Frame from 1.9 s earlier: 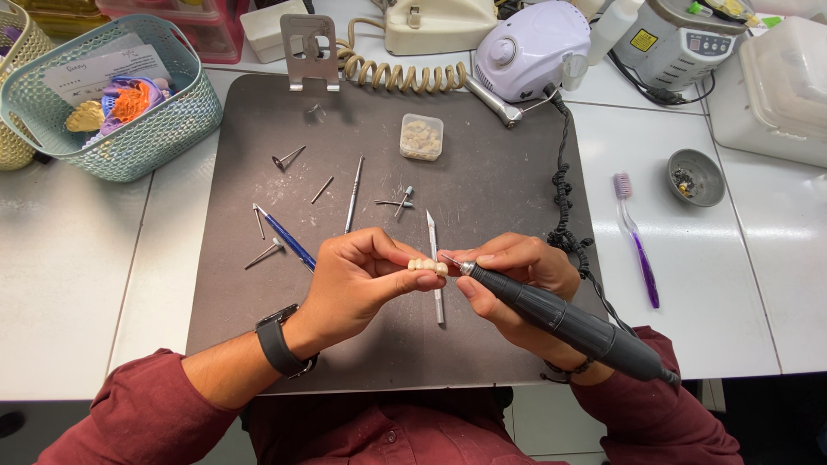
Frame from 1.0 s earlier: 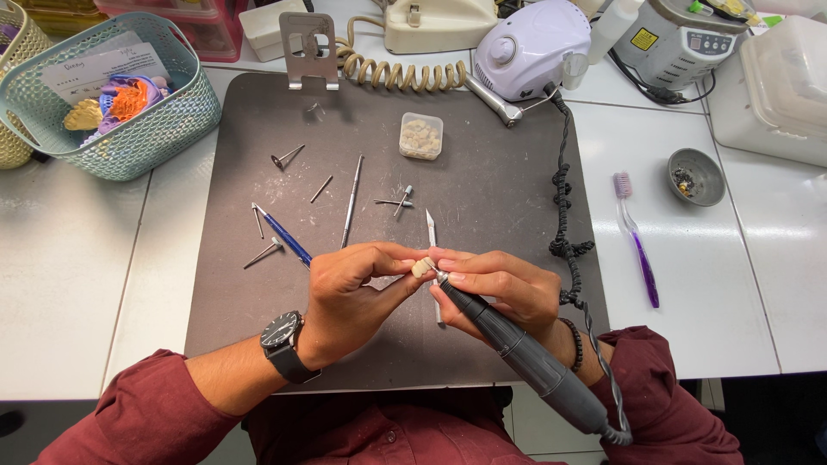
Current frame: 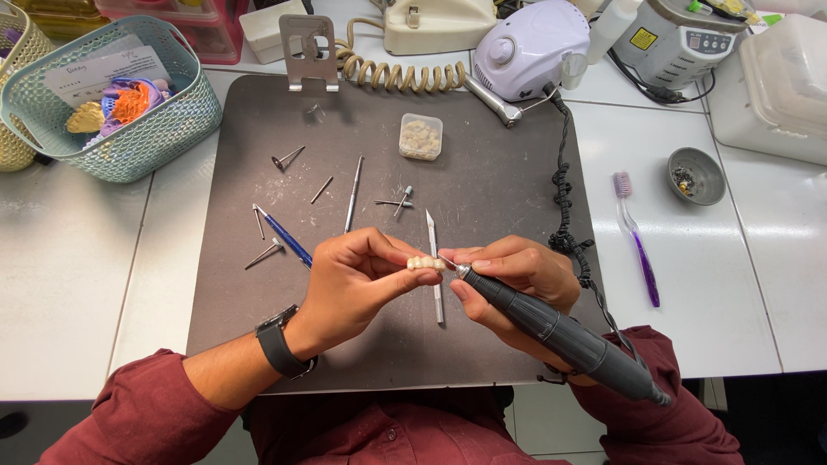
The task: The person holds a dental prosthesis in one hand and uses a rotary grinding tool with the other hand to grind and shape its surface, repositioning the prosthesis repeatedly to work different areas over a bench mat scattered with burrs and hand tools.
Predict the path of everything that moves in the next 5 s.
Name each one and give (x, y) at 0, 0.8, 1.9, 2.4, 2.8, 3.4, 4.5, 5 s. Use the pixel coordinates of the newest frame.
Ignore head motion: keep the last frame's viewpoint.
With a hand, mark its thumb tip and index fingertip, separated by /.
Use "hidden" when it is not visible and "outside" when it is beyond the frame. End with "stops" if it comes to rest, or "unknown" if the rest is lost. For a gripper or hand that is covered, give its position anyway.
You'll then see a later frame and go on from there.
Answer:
dark gray corded rotary grinding handpiece: (558, 332) (528, 351) (554, 330) (550, 324) (546, 330) (550, 325) (566, 315) (530, 343)
left hand: (417, 272)/(407, 267) (426, 274)/(405, 270) (420, 273)/(423, 252) (424, 270)/(417, 257) (423, 271)/(414, 259) (421, 272)/(411, 263) (415, 269)/(406, 259) (423, 272)/(405, 269)
right hand: (459, 288)/(480, 266) (432, 291)/(452, 273) (454, 283)/(470, 266) (447, 280)/(460, 264) (445, 282)/(461, 264) (447, 280)/(460, 262) (462, 281)/(479, 262) (434, 285)/(449, 266)

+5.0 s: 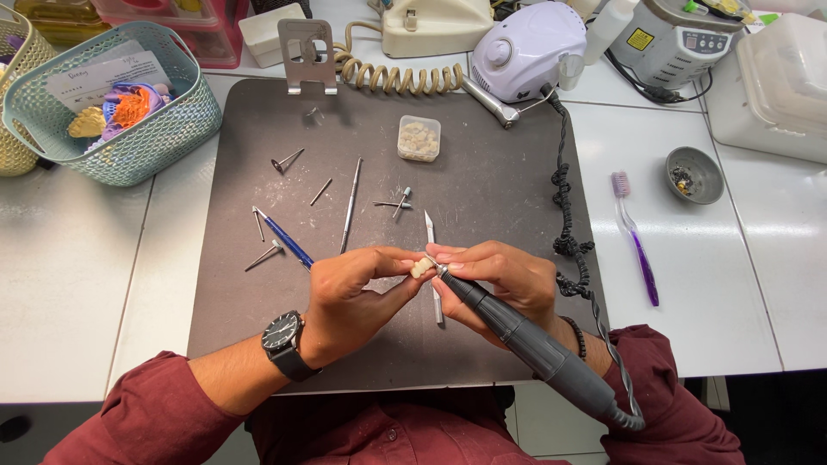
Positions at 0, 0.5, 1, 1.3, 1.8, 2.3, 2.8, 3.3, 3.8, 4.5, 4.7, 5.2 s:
dark gray corded rotary grinding handpiece: (530, 344) (529, 346) (529, 347) (546, 339) (548, 346) (512, 368) (516, 365) (551, 334) (542, 335) (526, 349) (523, 357) (519, 357)
left hand: (423, 273)/(405, 270) (421, 273)/(401, 273) (424, 273)/(401, 274) (427, 278)/(400, 279) (426, 282)/(400, 277) (419, 279)/(397, 283) (420, 278)/(397, 282) (413, 272)/(405, 252) (422, 275)/(418, 257) (418, 275)/(413, 258) stops
right hand: (434, 286)/(448, 267) (432, 294)/(445, 270) (431, 294)/(446, 270) (447, 295)/(461, 274) (449, 297)/(471, 278) (429, 296)/(449, 281) (428, 293)/(447, 277) (450, 289)/(465, 269) (443, 286)/(456, 268) (430, 296)/(445, 276) (431, 288)/(450, 271) (427, 294)/(444, 273)

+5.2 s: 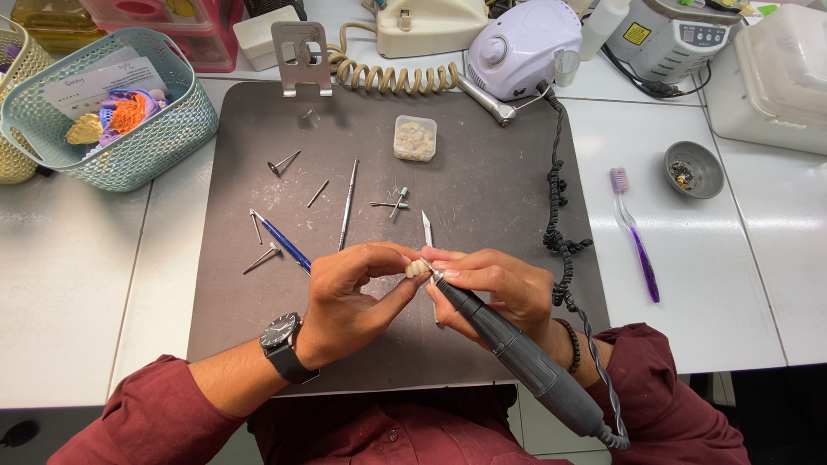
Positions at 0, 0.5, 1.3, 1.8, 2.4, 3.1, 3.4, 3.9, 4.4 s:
dark gray corded rotary grinding handpiece: (521, 355) (520, 358) (558, 320) (557, 312) (539, 334) (539, 337) (531, 343) (545, 333) (519, 360)
left hand: (419, 276)/(412, 261) (420, 276)/(408, 267) (414, 269)/(400, 260) (421, 274)/(415, 259) (421, 274)/(414, 256) (420, 274)/(414, 254) (419, 275)/(414, 256) (417, 275)/(410, 260) (424, 274)/(396, 272)
right hand: (427, 293)/(444, 273) (428, 291)/(445, 270) (453, 280)/(467, 264) (453, 278)/(463, 263) (439, 289)/(452, 270) (441, 286)/(454, 268) (434, 291)/(447, 269) (444, 287)/(457, 268) (429, 290)/(447, 273)

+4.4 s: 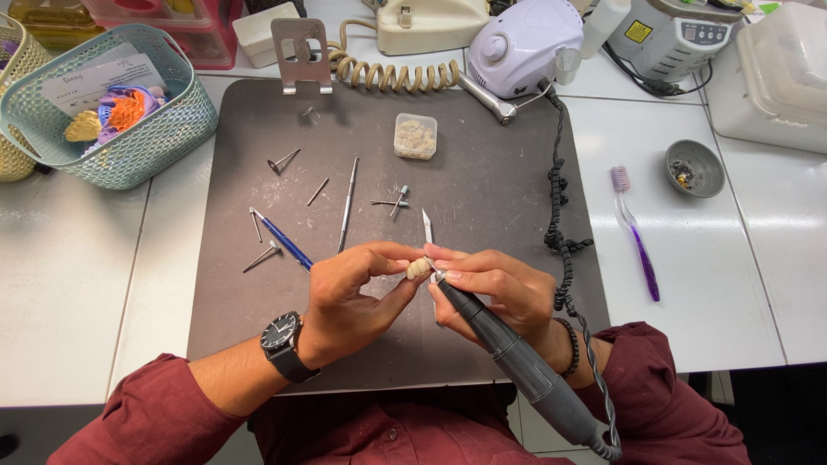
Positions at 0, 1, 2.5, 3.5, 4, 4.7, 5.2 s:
dark gray corded rotary grinding handpiece: (519, 359) (555, 319) (534, 343) (558, 306) (559, 306) (559, 306) (556, 322)
left hand: (424, 273)/(396, 271) (421, 281)/(415, 259) stops
right hand: (429, 289)/(447, 272) (451, 282)/(462, 265) (434, 291)/(449, 270) (457, 286)/(468, 266) (454, 286)/(461, 268) stops

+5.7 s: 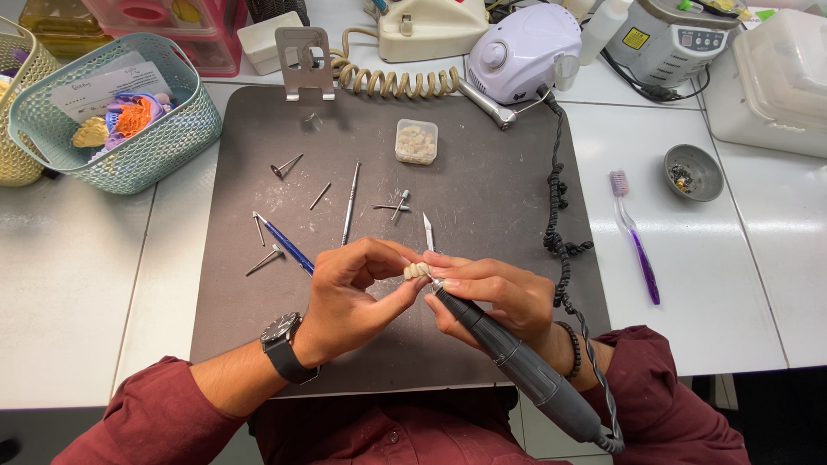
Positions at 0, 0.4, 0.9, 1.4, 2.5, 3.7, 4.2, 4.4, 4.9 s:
dark gray corded rotary grinding handpiece: (518, 363) (511, 371) (510, 369) (552, 341) (561, 306) (515, 367) (516, 366) (513, 368) (510, 371)
left hand: (420, 281)/(411, 270) (421, 280)/(396, 279) (420, 278)/(397, 278) (419, 286)/(414, 265) (415, 269)/(407, 258) (426, 277)/(399, 283) stops
right hand: (429, 296)/(449, 280) (429, 298)/(447, 281) (428, 296)/(448, 280) (443, 297)/(457, 276) (463, 274)/(476, 259) (429, 298)/(447, 281) stops

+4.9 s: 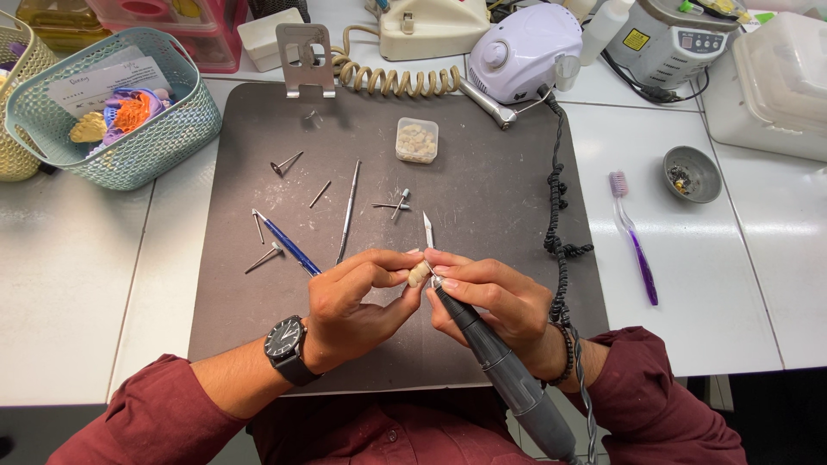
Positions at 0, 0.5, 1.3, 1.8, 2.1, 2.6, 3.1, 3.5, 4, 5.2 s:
ivory dental bridge prosthesis: (419, 273) (418, 275) (418, 256) (420, 252) (422, 255) (419, 258) (420, 257) (418, 258) (418, 260) (418, 267)
dark gray corded rotary grinding handpiece: (508, 371) (507, 372) (552, 317) (549, 318) (543, 319) (533, 333) (528, 339) (525, 343) (523, 348) (500, 369)
left hand: (421, 277)/(395, 282) (421, 278)/(395, 282) (413, 266)/(406, 253) (415, 264)/(424, 243) (418, 266)/(422, 246) (418, 268)/(420, 248) (418, 271)/(420, 255) (418, 271)/(419, 257) (417, 273)/(420, 256) (422, 274)/(412, 270)
right hand: (429, 297)/(446, 281) (425, 300)/(444, 287) (451, 282)/(463, 264) (449, 281)/(460, 264) (446, 273)/(455, 260) (439, 282)/(453, 265) (437, 282)/(452, 266) (433, 288)/(447, 267) (432, 285)/(450, 268) (427, 291)/(448, 280)

